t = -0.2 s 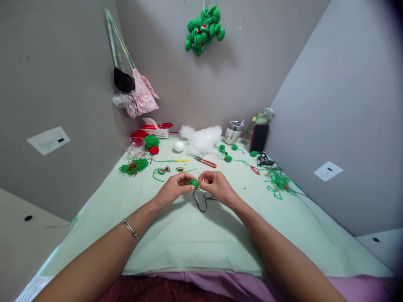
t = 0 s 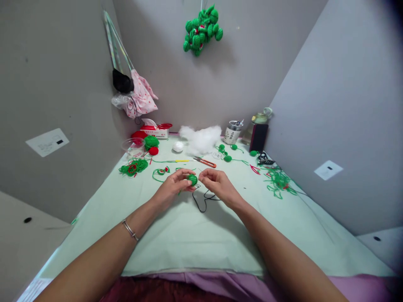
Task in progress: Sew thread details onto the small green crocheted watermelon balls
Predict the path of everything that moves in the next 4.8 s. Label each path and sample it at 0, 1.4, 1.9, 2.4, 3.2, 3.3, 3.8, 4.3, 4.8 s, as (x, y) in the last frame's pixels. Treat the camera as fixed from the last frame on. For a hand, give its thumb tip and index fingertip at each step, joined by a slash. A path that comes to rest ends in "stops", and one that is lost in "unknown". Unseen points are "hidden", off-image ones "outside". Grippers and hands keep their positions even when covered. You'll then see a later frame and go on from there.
needle with black thread: (203, 200) (199, 200) (199, 201) (199, 200) (199, 201) (198, 201) (202, 201) (219, 175) (207, 179)
right hand: (200, 177)/(200, 182) (201, 180)/(198, 183) (198, 183)/(197, 187) (195, 184)/(192, 184) (193, 182)/(195, 185) (193, 182)/(197, 185) (202, 172)/(203, 175) (255, 151)/(259, 144) (216, 164)/(215, 167)

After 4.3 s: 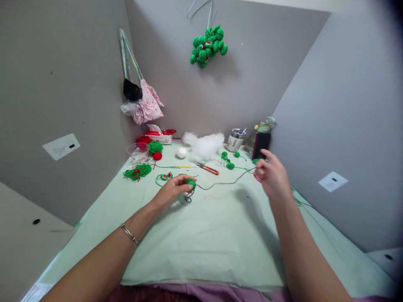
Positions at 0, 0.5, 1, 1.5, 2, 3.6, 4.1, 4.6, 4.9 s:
small green crocheted ball: (191, 185) (192, 186) (192, 186) (194, 188) (192, 188) (146, 161) (182, 174) (191, 183) (192, 184)
needle with black thread: (222, 183) (211, 187) (225, 179) (209, 194) (215, 190) hidden (221, 221) (207, 206) (204, 205)
left hand: (193, 186)/(196, 181) (193, 188)/(195, 182) (192, 186)/(197, 184) (194, 187)/(198, 186) (192, 187)/(194, 185) (150, 161)/(149, 158) (184, 176)/(184, 169) (192, 186)/(194, 178) (193, 189)/(194, 180)
right hand: (259, 161)/(262, 154) (220, 172)/(219, 175) (249, 159)/(245, 165) (213, 180)/(210, 180) (223, 174)/(222, 180) unknown

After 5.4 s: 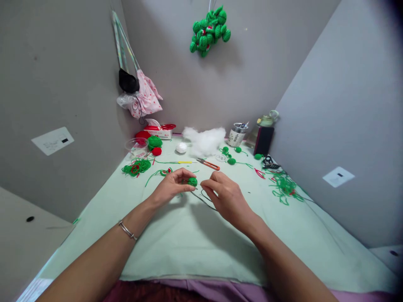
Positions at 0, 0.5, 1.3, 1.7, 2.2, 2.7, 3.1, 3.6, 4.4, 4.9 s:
small green crocheted ball: (193, 182) (196, 186) (198, 184) (194, 185) (178, 172) (186, 173) (192, 177) (195, 182) (196, 183) (198, 186)
needle with black thread: (205, 200) (215, 205) (213, 205) (199, 201) (206, 207) (221, 219) (216, 213) stops
left hand: (196, 189)/(194, 178) (198, 192)/(198, 182) (200, 189)/(201, 179) (201, 189)/(200, 183) (182, 175)/(179, 169) (190, 177)/(188, 170) (195, 182)/(195, 173) (198, 189)/(198, 177) (200, 190)/(199, 179) (200, 191)/(201, 183)
right hand: (206, 185)/(202, 190) (207, 185)/(204, 188) (205, 184)/(204, 182) (205, 188)/(197, 188) unknown

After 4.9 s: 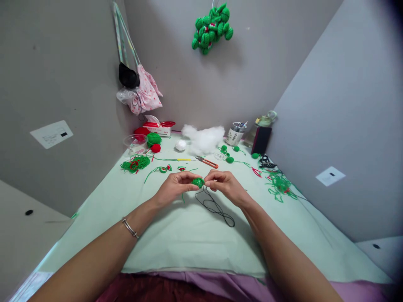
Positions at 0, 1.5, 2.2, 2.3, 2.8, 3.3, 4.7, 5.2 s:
small green crocheted ball: (198, 182) (188, 173) (194, 177) (194, 177) (196, 181) (196, 181) (188, 178) (196, 181)
needle with black thread: (217, 208) hidden (215, 207) (215, 207) (220, 210) (219, 211) (232, 215) (223, 210)
left hand: (200, 188)/(201, 179) (193, 178)/(191, 170) (197, 183)/(197, 174) (197, 183)/(197, 174) (201, 187)/(200, 177) (202, 187)/(197, 178) (193, 182)/(193, 175) (200, 185)/(201, 177)

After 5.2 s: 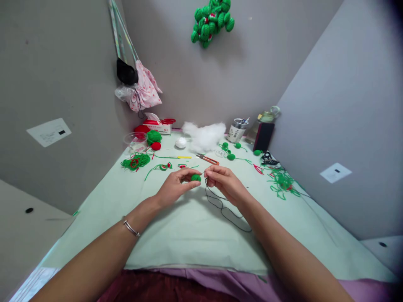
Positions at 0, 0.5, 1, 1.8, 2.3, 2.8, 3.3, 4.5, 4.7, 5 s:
small green crocheted ball: (196, 179) (201, 187) (200, 185) (189, 174) (200, 182) (195, 177) (195, 177) (194, 182) (192, 182) (189, 182)
orange thread snips: (209, 159) (209, 159) (209, 159) (209, 159) (209, 159) (211, 160) (207, 174) (246, 161) stops
left hand: (200, 182)/(201, 174) (203, 183)/(207, 183) (202, 188)/(206, 183) (189, 166)/(195, 165) (198, 180)/(201, 173) (198, 182)/(202, 166) (198, 183)/(199, 162) (197, 184)/(199, 168) (195, 180)/(197, 168) (192, 184)/(195, 169)
right hand: (207, 171)/(206, 177) (209, 168)/(213, 174) (212, 167)/(216, 173) (223, 162)/(217, 161) (236, 180)/(230, 182) (218, 161)/(213, 161) (211, 176)/(210, 186) (222, 173)/(219, 174) (211, 187)/(212, 193) (210, 189)/(210, 194)

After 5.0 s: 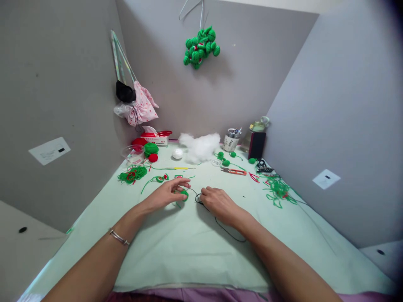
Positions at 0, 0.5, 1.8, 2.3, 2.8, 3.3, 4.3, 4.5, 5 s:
small green crocheted ball: (184, 195) (165, 181) (161, 186) stops
needle with black thread: (220, 223) (219, 214) (225, 214) (192, 196) (221, 218) (223, 216) (193, 194) (222, 218) (223, 215)
left hand: (187, 196)/(191, 181) (172, 182)/(173, 175) (189, 186)/(188, 193) (180, 176)/(180, 181) (197, 196)/(196, 199) (188, 185)/(182, 187) (191, 187)/(192, 188) (197, 198)/(200, 200) (189, 186)/(183, 189)
right hand: (207, 200)/(206, 205) (211, 183)/(209, 183) (207, 180)/(209, 182) (192, 200)/(192, 202) (199, 193)/(200, 193) (201, 189)/(203, 190) (190, 205)/(187, 209) (200, 190)/(200, 191) (201, 188)/(202, 188)

